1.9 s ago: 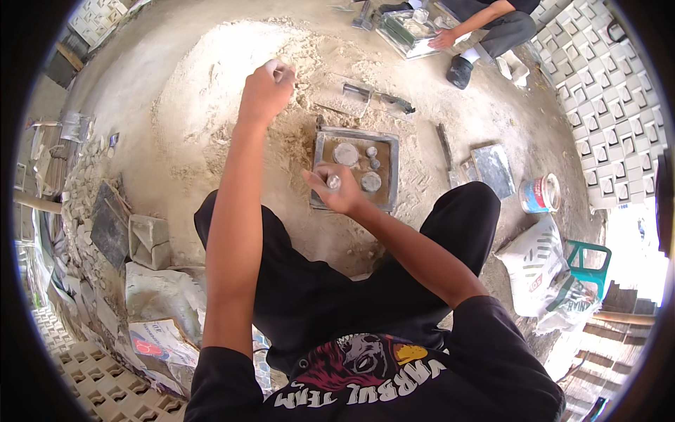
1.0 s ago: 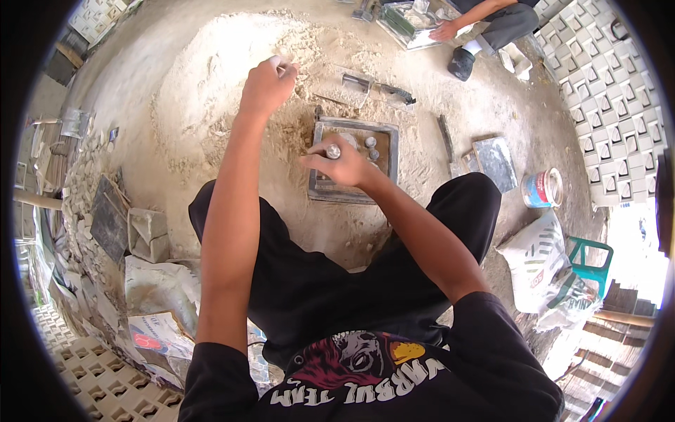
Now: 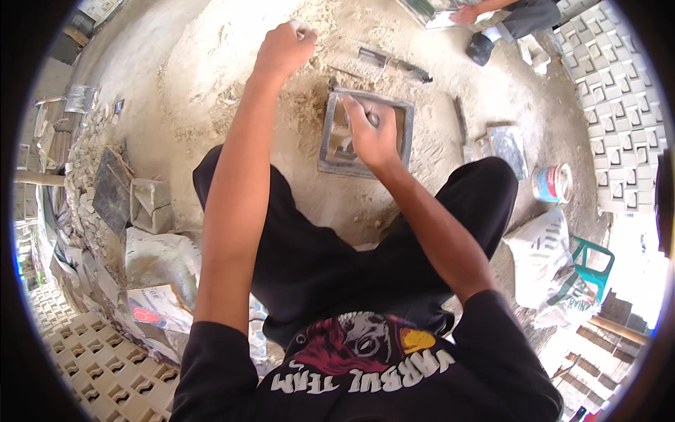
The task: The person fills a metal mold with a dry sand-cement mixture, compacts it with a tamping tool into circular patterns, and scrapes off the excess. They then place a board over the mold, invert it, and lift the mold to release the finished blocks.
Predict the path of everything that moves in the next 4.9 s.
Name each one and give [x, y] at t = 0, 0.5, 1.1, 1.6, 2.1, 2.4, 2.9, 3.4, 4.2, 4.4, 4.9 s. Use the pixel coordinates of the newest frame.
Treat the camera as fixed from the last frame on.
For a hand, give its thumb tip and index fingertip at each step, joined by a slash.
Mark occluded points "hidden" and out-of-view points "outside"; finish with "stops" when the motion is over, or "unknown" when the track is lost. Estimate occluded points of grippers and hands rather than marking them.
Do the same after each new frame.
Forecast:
metal tamping hammer: [361, 131] [377, 133] [394, 147] [401, 150] [402, 150] [401, 146] [388, 145] [381, 146] [362, 138] [362, 131] [350, 132]
left hand: [316, 34]/[305, 36] [344, 49]/[329, 52] [369, 60]/[355, 61] [373, 73]/[358, 72] [372, 85]/[360, 79] [363, 96]/[353, 90] [362, 93]/[352, 86] [358, 92]/[347, 86] [349, 81]/[334, 73] [345, 79]/[329, 70] [345, 75]/[331, 72]
right hand: [348, 100]/[353, 127] [358, 112]/[372, 138] [385, 119]/[390, 146] [400, 120]/[402, 148] [397, 123]/[399, 149] [395, 111]/[399, 141] [384, 111]/[389, 142] [371, 123]/[382, 146] [349, 119]/[358, 139] [343, 115]/[353, 135] [343, 107]/[355, 131]

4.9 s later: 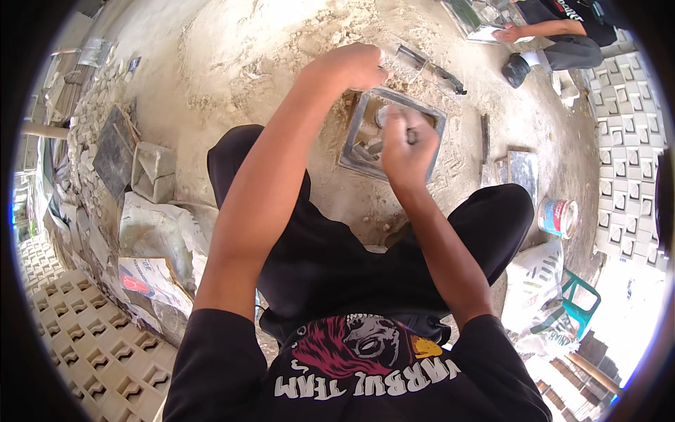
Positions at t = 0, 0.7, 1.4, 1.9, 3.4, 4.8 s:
metal tamping hammer: [390, 140] [396, 103] [395, 87] [397, 80] [397, 87] [409, 118]
left hand: [390, 75]/[374, 68] [383, 56]/[369, 46] [367, 37]/[355, 33] [360, 40]/[361, 32] [372, 32]/[356, 28] [365, 25]/[347, 25]
right hand: [388, 113]/[396, 140] [401, 55]/[402, 82] [387, 41]/[396, 79] [407, 28]/[403, 62] [408, 34]/[399, 63] [416, 68]/[405, 96]

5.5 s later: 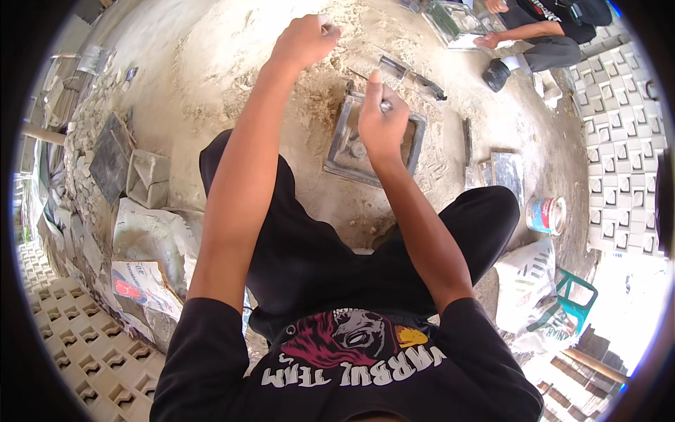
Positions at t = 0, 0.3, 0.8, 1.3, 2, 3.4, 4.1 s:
metal tamping hammer: [374, 118] [364, 131] [365, 136] [366, 137] [372, 144] [408, 155] [439, 102]
left hand: [343, 31]/[330, 34] [344, 30]/[330, 34] [354, 33]/[341, 37] [363, 34]/[345, 39] [357, 40]/[341, 43] [347, 94]/[334, 88] [341, 119]/[335, 131]
right hand: [370, 79]/[362, 110] [356, 89]/[355, 120] [351, 106]/[366, 132] [356, 103]/[369, 133] [344, 132]/[367, 149] [405, 134]/[405, 138] [465, 71]/[454, 96]

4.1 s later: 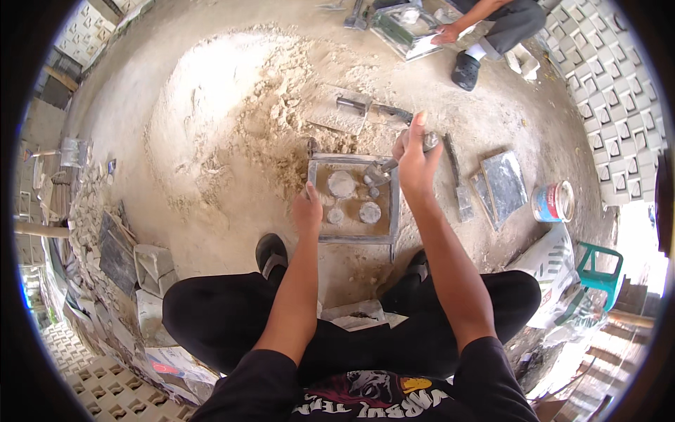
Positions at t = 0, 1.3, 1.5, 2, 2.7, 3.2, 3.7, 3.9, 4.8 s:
metal tamping hammer: [394, 162] [318, 146] [331, 137] [329, 142] [330, 144] [322, 148] [311, 158] [304, 166] [334, 151]
right hand: [416, 112]/[411, 148] [312, 120]/[328, 134] [337, 99]/[348, 117] [325, 124]/[332, 142] [325, 129]/[331, 147] [323, 134]/[338, 145] [304, 163]/[324, 157] [295, 178]/[315, 168] [337, 128]/[349, 145]

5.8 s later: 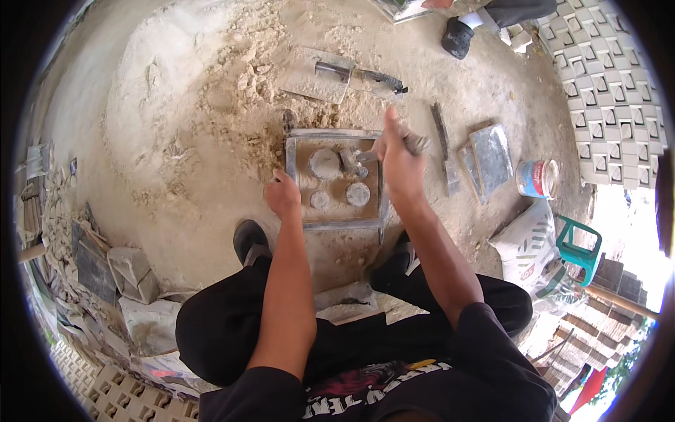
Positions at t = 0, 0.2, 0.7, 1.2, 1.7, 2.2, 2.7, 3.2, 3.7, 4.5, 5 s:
metal tamping hammer: [374, 155] [378, 160] [379, 181] [358, 198] [334, 203] [312, 200] [355, 188] [384, 196] [375, 192] [364, 165] [369, 176]
right hand: [393, 111]/[394, 153] [398, 115]/[394, 151] [418, 156]/[396, 175] [401, 177]/[392, 209] [373, 187]/[367, 211] [333, 182]/[339, 199] [390, 153]/[387, 190] [434, 176]/[417, 202] [415, 173]/[399, 195] [391, 120]/[381, 151] [406, 140]/[391, 166]

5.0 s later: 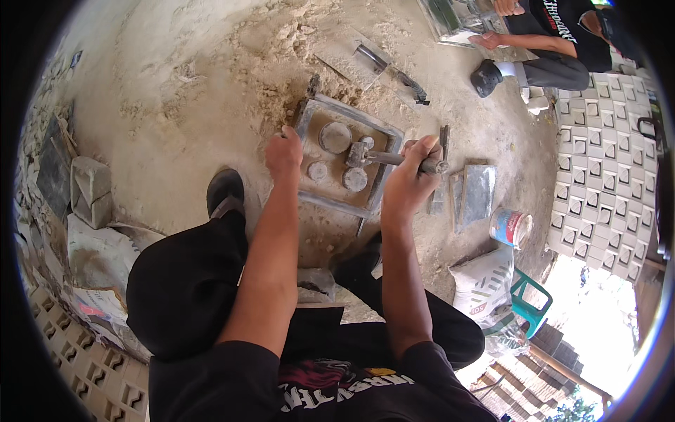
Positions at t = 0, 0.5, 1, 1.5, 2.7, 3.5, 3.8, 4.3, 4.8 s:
metal tamping hammer: [391, 159] [389, 166] [399, 157] [410, 157] [419, 162] [398, 158] [387, 159] [381, 129] [398, 120]
right hand: [439, 139]/[415, 158] [436, 162]/[418, 168] [464, 150]/[431, 162] [487, 151]/[456, 167] [473, 152]/[468, 174] [439, 129]/[430, 161] [414, 126]/[403, 159] [400, 87]/[392, 123] [397, 92]/[405, 112]

